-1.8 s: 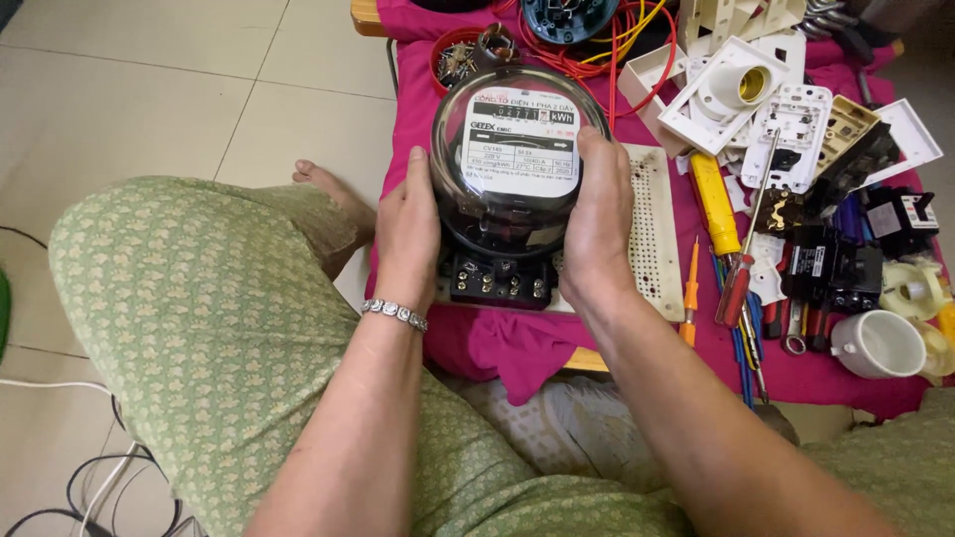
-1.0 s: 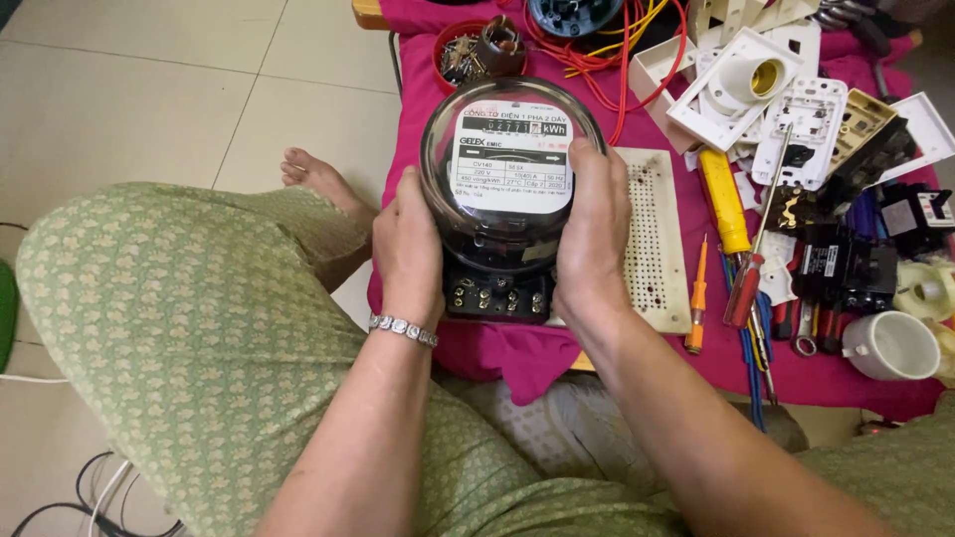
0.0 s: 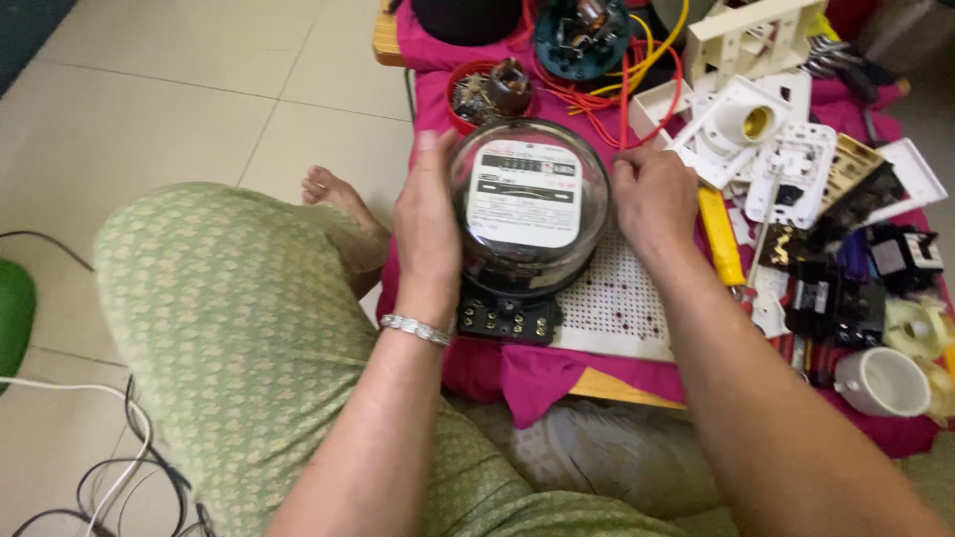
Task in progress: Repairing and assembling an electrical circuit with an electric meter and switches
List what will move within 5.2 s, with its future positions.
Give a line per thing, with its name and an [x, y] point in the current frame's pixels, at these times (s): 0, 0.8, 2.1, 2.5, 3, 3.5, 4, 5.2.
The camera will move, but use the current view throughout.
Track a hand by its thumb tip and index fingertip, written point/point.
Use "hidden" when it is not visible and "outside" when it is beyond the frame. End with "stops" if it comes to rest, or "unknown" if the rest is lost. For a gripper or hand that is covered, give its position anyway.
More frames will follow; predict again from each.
glass-domed electric meter: [524, 221] [524, 195] [535, 210] [522, 209] [516, 204] [496, 202] [486, 193] [495, 191]
white perforated board: [575, 276] [575, 276] [575, 276] [585, 265] [572, 265] [568, 250] [555, 238] [552, 238]
cream plastic mounting box: [661, 113] [659, 102] [682, 124] stops
left hand: [434, 133]/[461, 127] [584, 258]/[589, 170] [550, 209]/[514, 144] [429, 185]/[446, 187] [423, 182]/[436, 179] [417, 180]/[434, 176] [392, 171]/[419, 178] [429, 190]/[439, 212]
right hand: [619, 164]/[619, 162] [612, 158]/[620, 150] [692, 212]/[698, 206] [675, 282]/[682, 242] [645, 292]/[658, 239] [658, 288]/[660, 239] [657, 282]/[652, 258] [653, 282]/[652, 262]

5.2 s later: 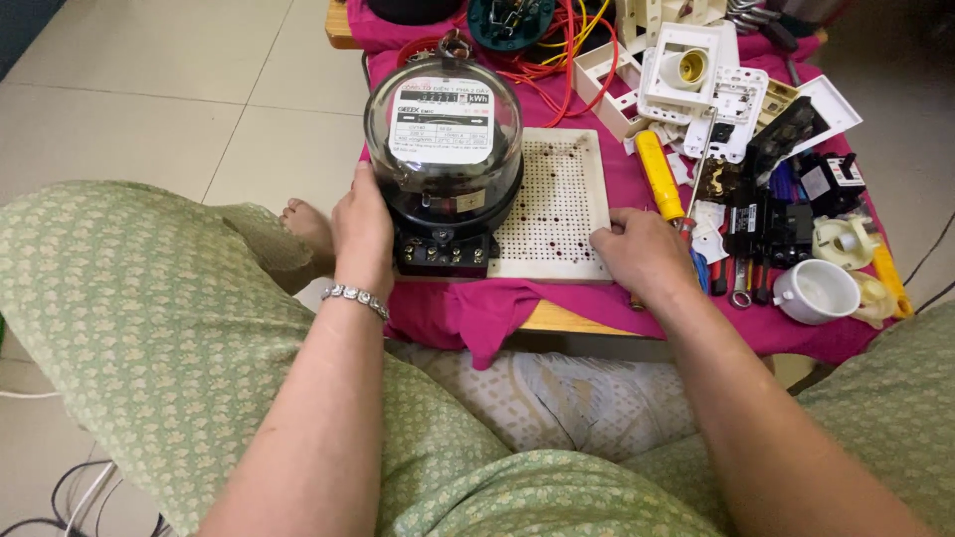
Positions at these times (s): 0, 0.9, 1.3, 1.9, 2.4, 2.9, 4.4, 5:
white perforated board: [504, 204] [526, 205] [525, 206] [496, 214] stops
white lamp socket: [683, 69] [683, 69] [683, 69] [683, 69] [683, 69] [683, 69] [698, 88] [729, 94]
white switch cover frame: [682, 66] [682, 66] [682, 66] [682, 66] [682, 66] [682, 66] [697, 73] [716, 95]
left hand: [376, 153]/[394, 186] [358, 155]/[371, 160] [358, 146]/[364, 154] [357, 160]/[371, 162] [355, 155]/[371, 158] [356, 156]/[373, 154] [619, 250]/[638, 216] [614, 254]/[629, 228]
right hand: [604, 241]/[605, 227] [580, 235]/[583, 202] [579, 229]/[590, 201] [575, 229]/[588, 203] [571, 226]/[583, 205] [562, 224]/[574, 207] [698, 92]/[729, 72] [727, 84]/[761, 72]

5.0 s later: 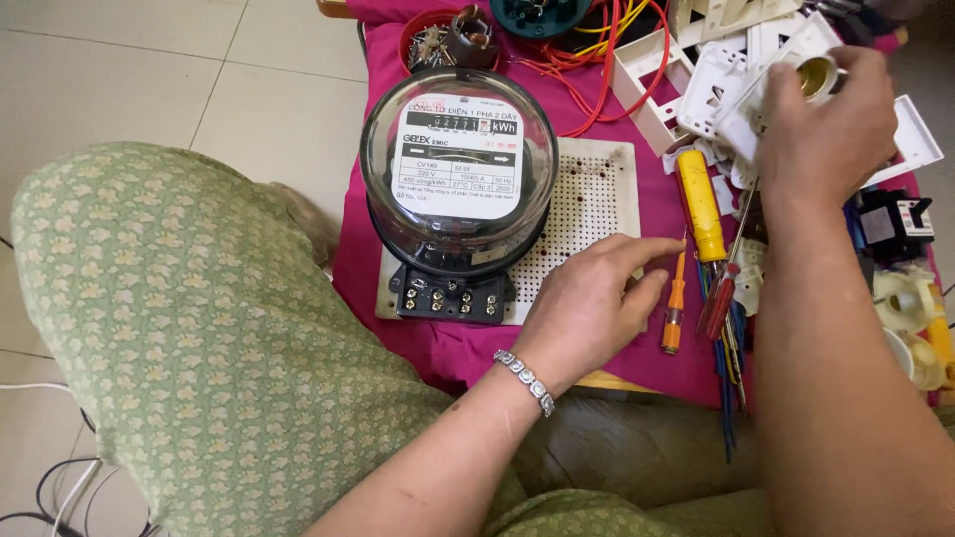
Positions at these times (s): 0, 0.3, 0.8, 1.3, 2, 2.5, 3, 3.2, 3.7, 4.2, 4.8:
white lamp socket: [795, 87] [805, 91] [780, 106] [718, 97] [619, 184] [637, 218] [619, 234] [632, 233] [604, 248] [589, 258] [591, 260]
white switch cover frame: [780, 87] [798, 79] [788, 100] [751, 116] [634, 189] [786, 71] [772, 83] stops
left hand: [656, 282]/[673, 249] [656, 280]/[671, 251] [656, 275]/[670, 250] [606, 195]/[597, 173] [576, 176]/[609, 173] [622, 204]/[633, 209] [587, 211]/[610, 225] [574, 218]/[577, 225] [573, 301]/[543, 238] [576, 305]/[548, 234] [584, 299]/[556, 243]
right hand: [790, 71]/[835, 61] [809, 84]/[832, 55] [812, 70]/[833, 77] [775, 107]/[770, 77] [679, 212]/[663, 211] [810, 102]/[815, 99] [622, 290]/[629, 200] [632, 259]/[658, 205] [602, 273]/[618, 224] [625, 298]/[624, 228] [616, 300]/[615, 236]

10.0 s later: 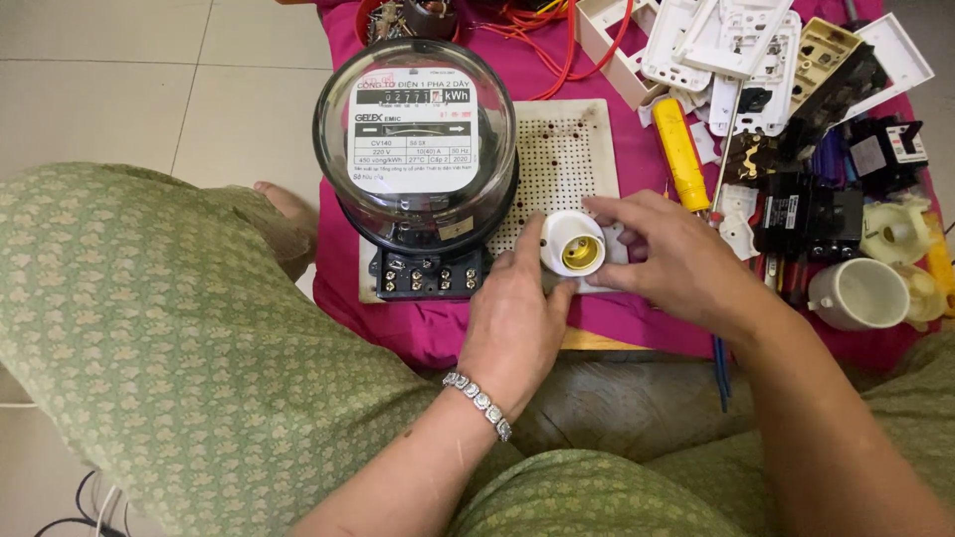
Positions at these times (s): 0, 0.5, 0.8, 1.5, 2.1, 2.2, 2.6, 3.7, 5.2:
white lamp socket: [571, 245] [569, 243] [569, 244] [567, 244] [576, 233] [593, 201] [599, 172] [723, 10] outside
cream plastic mounting box: [621, 49] [621, 49] [621, 49] [621, 49] [621, 49] [621, 49] [621, 49] [621, 49] [646, 50]
left hand: [572, 291]/[534, 219] [562, 284]/[535, 220] [562, 284]/[535, 221] [551, 301]/[527, 196] [562, 285]/[548, 190] [589, 241]/[546, 181] [581, 153]/[584, 179] [613, 204]/[622, 201] [605, 200]/[611, 196]
right hand: [601, 287]/[589, 207] [579, 294]/[578, 200] [579, 292]/[578, 211] [628, 272]/[619, 203] [578, 267]/[582, 206] [595, 225]/[615, 181] [616, 207]/[629, 150] [735, 14]/[777, 3] [630, 9]/[657, 56]

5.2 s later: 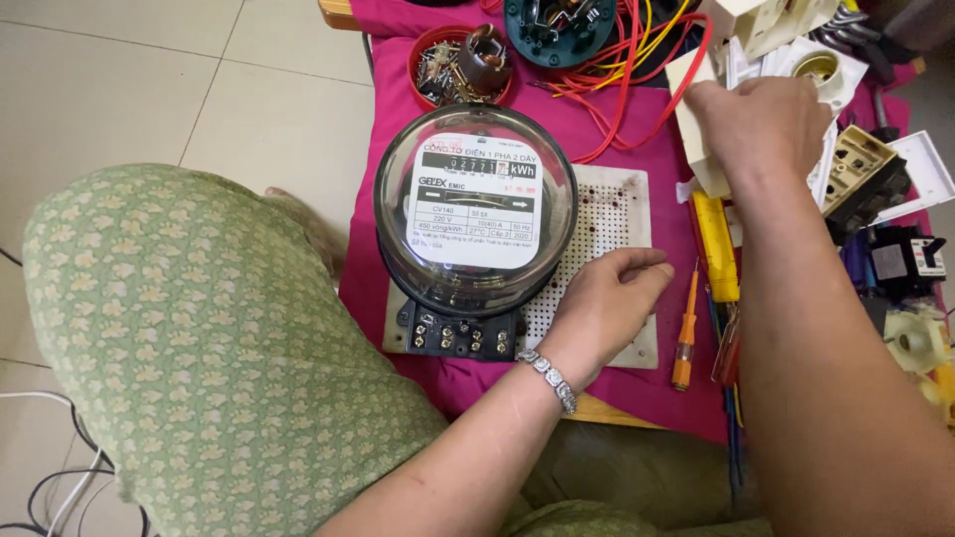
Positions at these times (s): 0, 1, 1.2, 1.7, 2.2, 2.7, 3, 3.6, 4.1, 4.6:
cream plastic mounting box: [704, 122] [700, 249] [654, 271] [621, 280] [622, 282] [625, 285] [623, 283] [680, 239] [653, 280] [627, 285]
left hand: [662, 274]/[661, 265] [623, 357]/[608, 325] [605, 364]/[560, 292] [597, 355]/[565, 293] [602, 360]/[567, 293] [629, 358]/[573, 289] [631, 358]/[573, 295] [704, 380]/[616, 272] [681, 365]/[598, 273] [643, 367]/[575, 292]
right hand: [695, 81]/[715, 130] [711, 238]/[703, 236] [626, 270]/[648, 279] [648, 286]/[664, 248] [644, 287]/[656, 246] [644, 287]/[657, 247] [639, 288]/[652, 246] [682, 266]/[667, 237] [648, 283]/[655, 268] [640, 286]/[657, 240]

